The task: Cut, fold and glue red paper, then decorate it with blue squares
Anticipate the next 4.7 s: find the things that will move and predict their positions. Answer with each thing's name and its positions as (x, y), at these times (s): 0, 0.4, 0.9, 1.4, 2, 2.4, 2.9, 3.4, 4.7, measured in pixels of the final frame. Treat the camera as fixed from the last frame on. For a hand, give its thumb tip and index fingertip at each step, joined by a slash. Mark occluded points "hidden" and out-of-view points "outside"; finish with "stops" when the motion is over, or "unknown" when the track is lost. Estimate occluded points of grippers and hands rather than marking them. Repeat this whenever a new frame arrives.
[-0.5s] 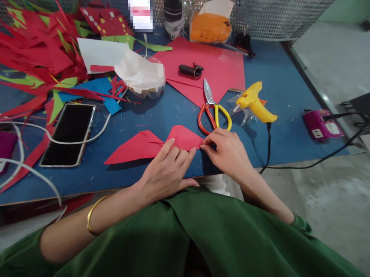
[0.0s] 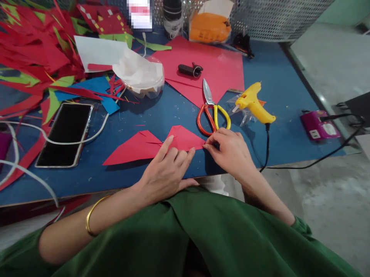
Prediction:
left hand: (197, 182)/(195, 148) (196, 181)/(194, 148) (199, 181)/(194, 148) (199, 179)/(194, 149) (188, 181)/(180, 152) (176, 173)/(172, 152) (157, 155)/(156, 158) (153, 154)/(149, 159) (139, 156)/(137, 162)
right hand: (206, 143)/(208, 147) (219, 141)/(219, 145) (195, 171)/(194, 149) (196, 177)/(199, 147) (191, 174)/(194, 148) (177, 181)/(175, 153) (168, 185)/(169, 157) (162, 188)/(165, 157) (158, 188)/(157, 159)

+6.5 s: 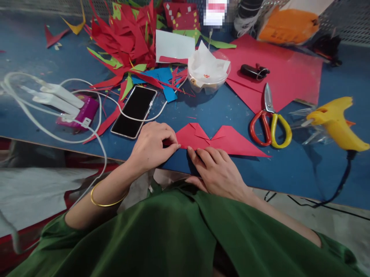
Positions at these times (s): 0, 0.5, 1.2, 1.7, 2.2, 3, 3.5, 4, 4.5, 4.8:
left hand: (179, 142)/(175, 148) (171, 141)/(168, 146) (164, 150)/(167, 146) (178, 168)/(175, 148) (199, 185)/(193, 151) (207, 183)/(202, 150) (206, 181)/(201, 150) (207, 178)/(204, 149) (207, 176)/(204, 149) (202, 174)/(197, 149)
right hand: (183, 180)/(188, 148) (181, 177)/(184, 148) (183, 173)/(183, 148) (185, 179)/(191, 149) (191, 175)/(191, 152) (227, 174)/(231, 152) (248, 175)/(262, 152) (213, 176)/(216, 153) (244, 175)/(262, 150) (202, 177)/(202, 153)

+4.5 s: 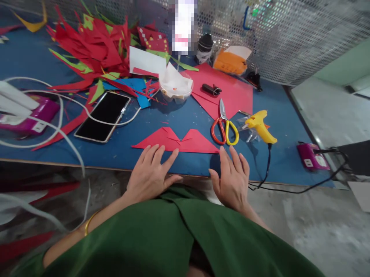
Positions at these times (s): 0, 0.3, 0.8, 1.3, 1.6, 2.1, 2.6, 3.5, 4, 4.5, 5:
red folded paper: (180, 145) (177, 147) (175, 148) (177, 147) (179, 147) (174, 154) (174, 154) (175, 143) (177, 142) stops
left hand: (180, 175)/(176, 150) (174, 173)/(169, 151) (146, 154)/(141, 136) (169, 80)/(165, 73) outside (233, 31)/(246, 49) (267, 71)/(248, 88) (174, 164)/(177, 157) (172, 161)/(175, 153) (168, 150)/(172, 150) (171, 149)/(172, 149)
right hand: (208, 169)/(218, 147) (175, 176)/(173, 153) (172, 169)/(172, 154) (172, 165)/(167, 154) (174, 166)/(167, 156) (153, 140)/(156, 120) (51, 208)/(67, 202) (177, 171)/(177, 152) (208, 166)/(211, 149) (188, 153)/(184, 152) (185, 149)/(183, 151)

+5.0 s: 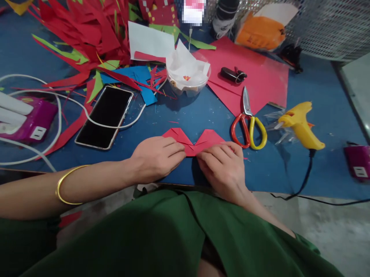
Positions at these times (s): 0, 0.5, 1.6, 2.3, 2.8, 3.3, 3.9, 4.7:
left hand: (183, 156)/(184, 155) (185, 151)/(183, 154) (183, 155)/(190, 154) (190, 167)/(197, 155) (191, 168)/(198, 155) (190, 167)/(198, 154) stops
right hand: (200, 156)/(198, 157) (197, 152)/(197, 154) (198, 150)/(198, 154) (207, 151)/(209, 156) (220, 151)/(222, 156) (231, 151)/(233, 156) (237, 150)/(242, 156) (197, 181)/(197, 158)

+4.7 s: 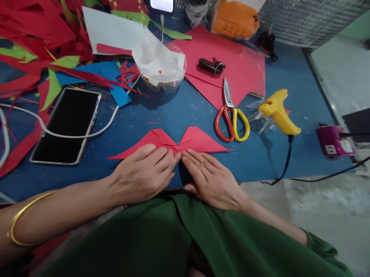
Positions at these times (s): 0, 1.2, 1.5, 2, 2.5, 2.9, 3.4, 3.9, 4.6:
left hand: (173, 169)/(181, 154) (164, 159)/(171, 154) (158, 153)/(157, 159) (155, 151)/(151, 158) (152, 152)/(150, 159) (147, 151)/(141, 160) (137, 151)/(135, 158) (136, 151)/(133, 158) (128, 152)/(126, 159)
right hand: (183, 185)/(182, 159) (177, 180)/(172, 153) (176, 183)/(172, 155) (173, 184)/(171, 159) (166, 188)/(161, 162) (165, 188)/(162, 161) (163, 189)/(161, 161) (161, 190)/(156, 163) (158, 194)/(152, 163)

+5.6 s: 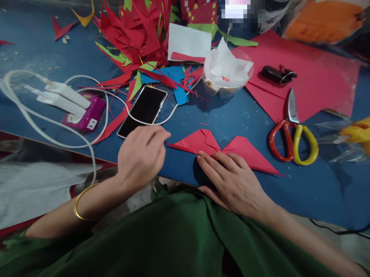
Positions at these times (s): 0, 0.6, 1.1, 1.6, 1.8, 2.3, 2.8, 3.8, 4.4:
left hand: (163, 144)/(173, 136) (182, 169)/(187, 149) (198, 172)/(203, 154) (181, 154)/(184, 145) (200, 157)/(206, 153) (211, 155)/(209, 156) (215, 150)/(211, 153) (212, 146)/(208, 150) (223, 171)/(224, 154)
right hand: (199, 187)/(198, 158) (202, 183)/(199, 158) (209, 177)/(205, 160) (220, 172)/(214, 162) (233, 167)/(232, 161) (234, 161)/(227, 161) (231, 153)/(228, 156) (230, 151)/(229, 155) (238, 151)/(237, 157)

